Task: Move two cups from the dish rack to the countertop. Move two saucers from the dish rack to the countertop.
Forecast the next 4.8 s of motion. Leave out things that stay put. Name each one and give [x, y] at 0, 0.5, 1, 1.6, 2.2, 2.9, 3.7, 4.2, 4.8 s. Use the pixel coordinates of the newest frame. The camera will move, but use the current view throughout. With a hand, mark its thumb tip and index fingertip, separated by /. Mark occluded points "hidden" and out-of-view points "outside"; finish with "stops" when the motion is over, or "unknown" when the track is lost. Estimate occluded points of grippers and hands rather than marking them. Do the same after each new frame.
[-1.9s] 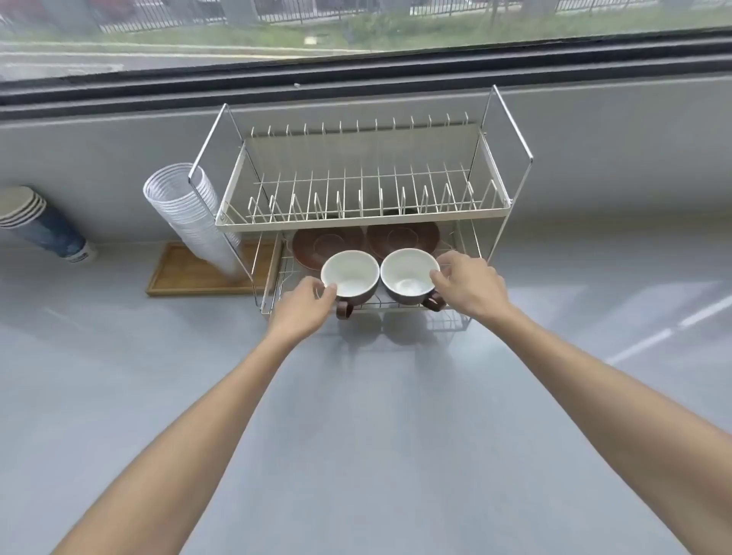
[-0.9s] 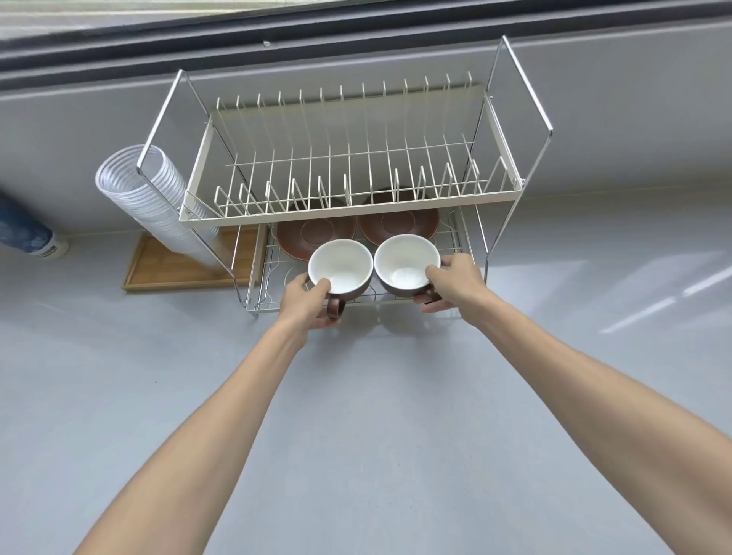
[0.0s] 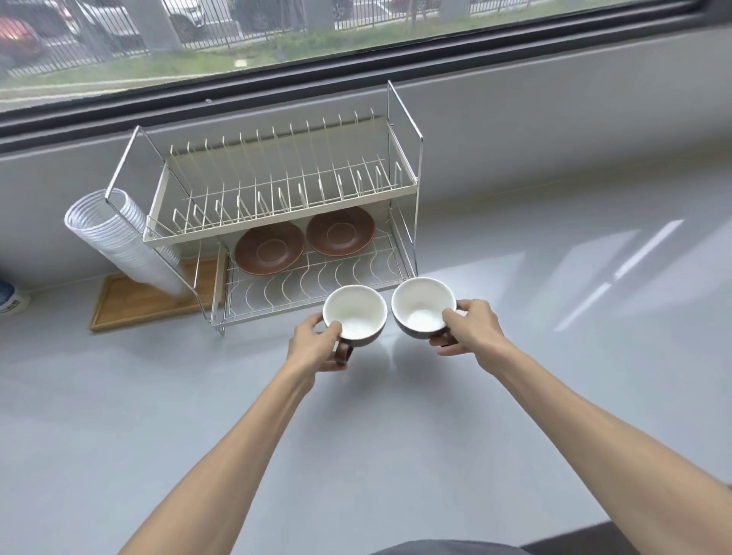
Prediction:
brown cup with white interior: [355, 316] [442, 329] [493, 325] [506, 301] [509, 288] stops
brown cup with white interior: [423, 308] [513, 344] [559, 343] [569, 319] [570, 304] stops
left hand: [335, 331]/[331, 313] [421, 340]/[419, 322] [471, 334]/[469, 318] [483, 313]/[481, 299] [495, 297]/[484, 287] [456, 298]/[452, 294] [310, 276]/[296, 255] [324, 261]/[307, 241] [331, 238]/[313, 228]
right hand: [452, 321]/[445, 311] [542, 366]/[534, 352] [588, 369]/[582, 353] [594, 342]/[589, 330] [592, 324]/[592, 315] [579, 313]/[587, 308] [373, 255]/[379, 231] [354, 243]/[362, 220] [350, 220]/[363, 213]

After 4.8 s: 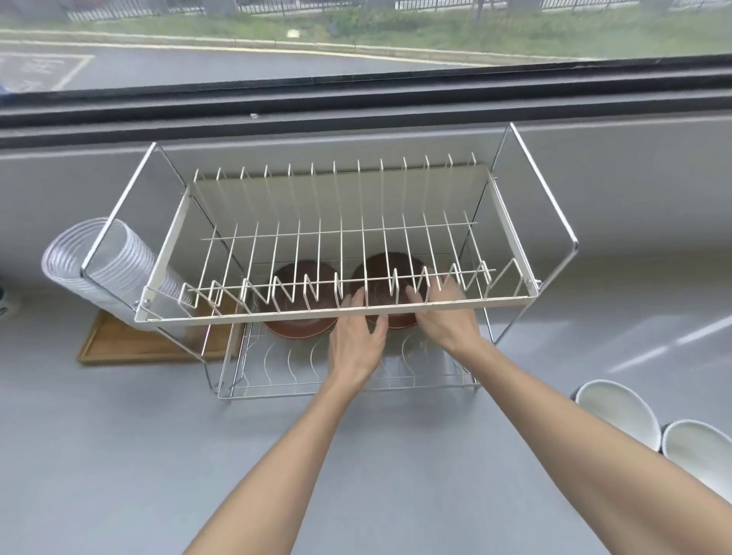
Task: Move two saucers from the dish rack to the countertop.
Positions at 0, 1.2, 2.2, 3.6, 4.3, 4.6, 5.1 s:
brown saucer: [391, 291] [391, 337] [441, 457] outside outside outside outside
left hand: [383, 308]/[360, 285] [364, 364]/[344, 312] [419, 465]/[399, 415] outside/[661, 548] outside outside outside/[527, 515]
right hand: [411, 288]/[426, 275] [430, 328]/[429, 307] [503, 448]/[500, 426] outside outside outside outside/[656, 545]

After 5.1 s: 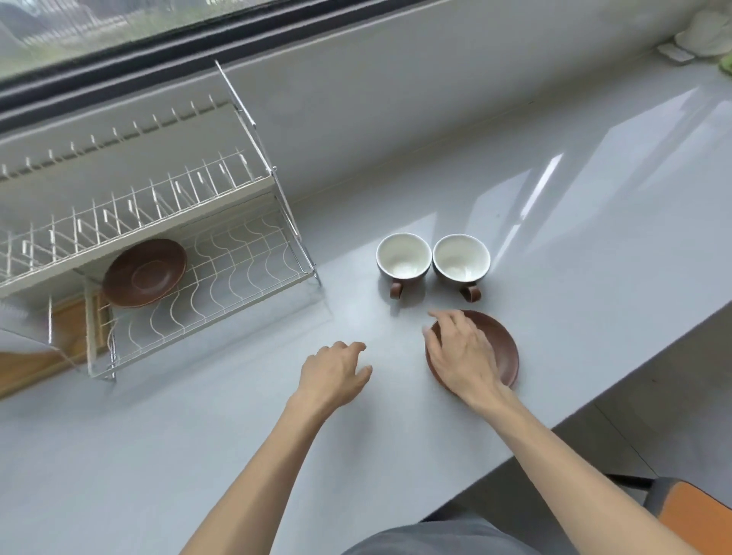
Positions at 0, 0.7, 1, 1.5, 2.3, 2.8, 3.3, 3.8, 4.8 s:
brown saucer: [145, 272] [145, 272] [145, 272] [145, 272] [147, 273] [160, 285] [205, 316] [287, 342] [366, 361]
left hand: [369, 361]/[362, 341] [133, 355]/[114, 334] [100, 330]/[84, 318] [110, 293]/[101, 300] [113, 269]/[101, 281] [105, 291]/[118, 297] [146, 317]/[156, 314] [238, 340]/[247, 335] [333, 348]/[324, 338]
right hand: [428, 330]/[433, 314] [203, 287]/[213, 260] [158, 272]/[169, 248] [149, 259]/[167, 251] [149, 252]/[170, 244] [178, 260]/[193, 270] [229, 291]/[237, 282] [315, 324]/[322, 311] [400, 357]/[400, 342]

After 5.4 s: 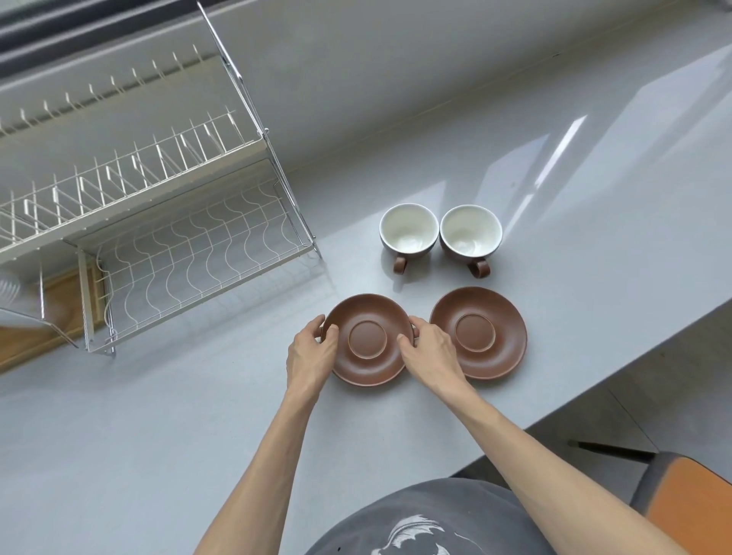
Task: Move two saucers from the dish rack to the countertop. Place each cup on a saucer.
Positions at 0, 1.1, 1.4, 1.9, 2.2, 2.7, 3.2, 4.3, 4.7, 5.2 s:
brown cup with white interior: [470, 233] [470, 233] [470, 233] [467, 235] [479, 233] [486, 263] [490, 315] [484, 324] stops
left hand: [336, 324]/[323, 315] [454, 254]/[444, 256] [460, 244]/[448, 245] [453, 251]/[452, 247] [460, 250]/[455, 242] [463, 281]/[462, 268] [463, 330]/[468, 317] [457, 337]/[460, 323] [456, 332]/[441, 315] [397, 291]/[396, 277]
right hand: [404, 334]/[410, 317] [508, 241]/[509, 233] [503, 219]/[510, 212] [508, 236]/[494, 243] [517, 236]/[504, 246] [528, 273]/[513, 280] [530, 330]/[518, 332] [521, 337]/[510, 338] [525, 329]/[520, 321] [488, 276]/[495, 261]

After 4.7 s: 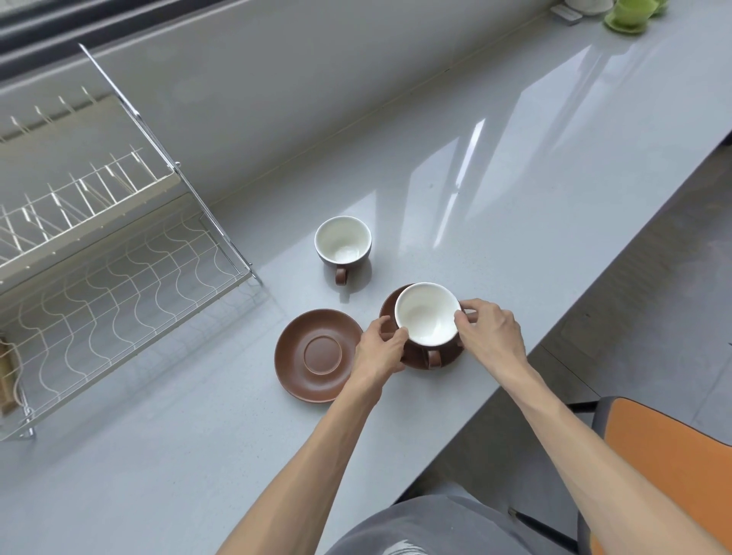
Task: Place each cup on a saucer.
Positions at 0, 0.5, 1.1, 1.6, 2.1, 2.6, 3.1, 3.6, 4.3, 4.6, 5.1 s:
brown cup with white interior: [343, 243] [343, 243] [343, 243] [342, 242] [334, 250] [319, 291] [310, 344] [312, 355] [317, 347] stops
left hand: [404, 328]/[388, 316] [341, 300]/[338, 287] [326, 248]/[313, 225] [324, 240]/[320, 241] [306, 253]/[312, 241] [289, 301]/[293, 279] [278, 359]/[288, 334] [280, 371]/[286, 343] [285, 362]/[290, 335] [286, 362]/[289, 336] [276, 352]/[274, 335]
right hand: [463, 313]/[458, 307] [421, 270]/[426, 256] [358, 237]/[372, 214] [351, 233]/[366, 219] [365, 242]/[359, 223] [355, 283]/[344, 255] [345, 332]/[333, 303] [346, 343]/[336, 315] [351, 335]/[339, 309] [349, 335]/[339, 309] [344, 328]/[347, 314]

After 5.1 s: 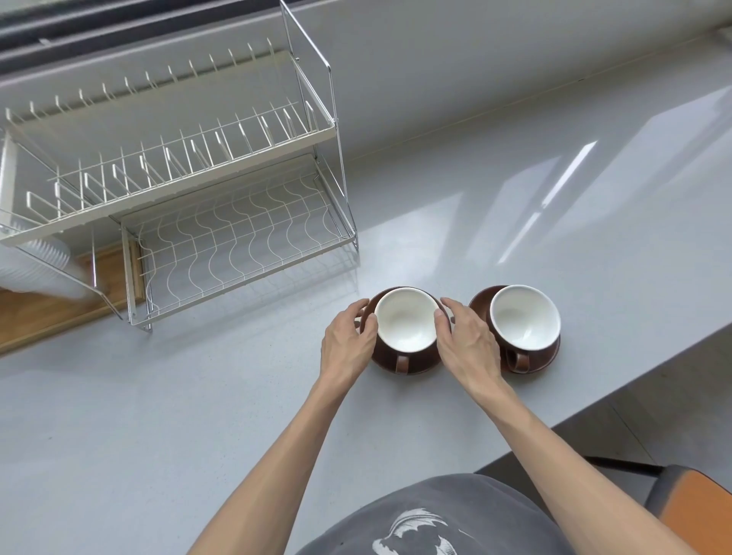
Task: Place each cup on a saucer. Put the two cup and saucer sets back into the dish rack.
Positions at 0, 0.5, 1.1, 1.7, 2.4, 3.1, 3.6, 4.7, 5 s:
brown cup with white interior: [407, 320] [406, 320] [355, 309] [293, 251] [268, 197] [273, 187] [272, 179] stops
brown saucer: [405, 331] [405, 331] [360, 323] [303, 271] [277, 217] [279, 202] [279, 194] stops
left hand: [373, 314]/[369, 299] [382, 309]/[380, 304] [324, 308]/[327, 299] [259, 255]/[258, 249] [240, 203]/[243, 206] [250, 190]/[253, 186] [252, 177]/[250, 184] [290, 232]/[285, 227] [357, 260]/[352, 252]
right hand: [441, 308]/[442, 298] [438, 306]/[429, 323] [384, 283]/[375, 285] [315, 218]/[308, 232] [291, 169]/[290, 189] [298, 175]/[300, 182] [293, 168]/[294, 179] [307, 217]/[312, 209] [387, 244]/[390, 235]

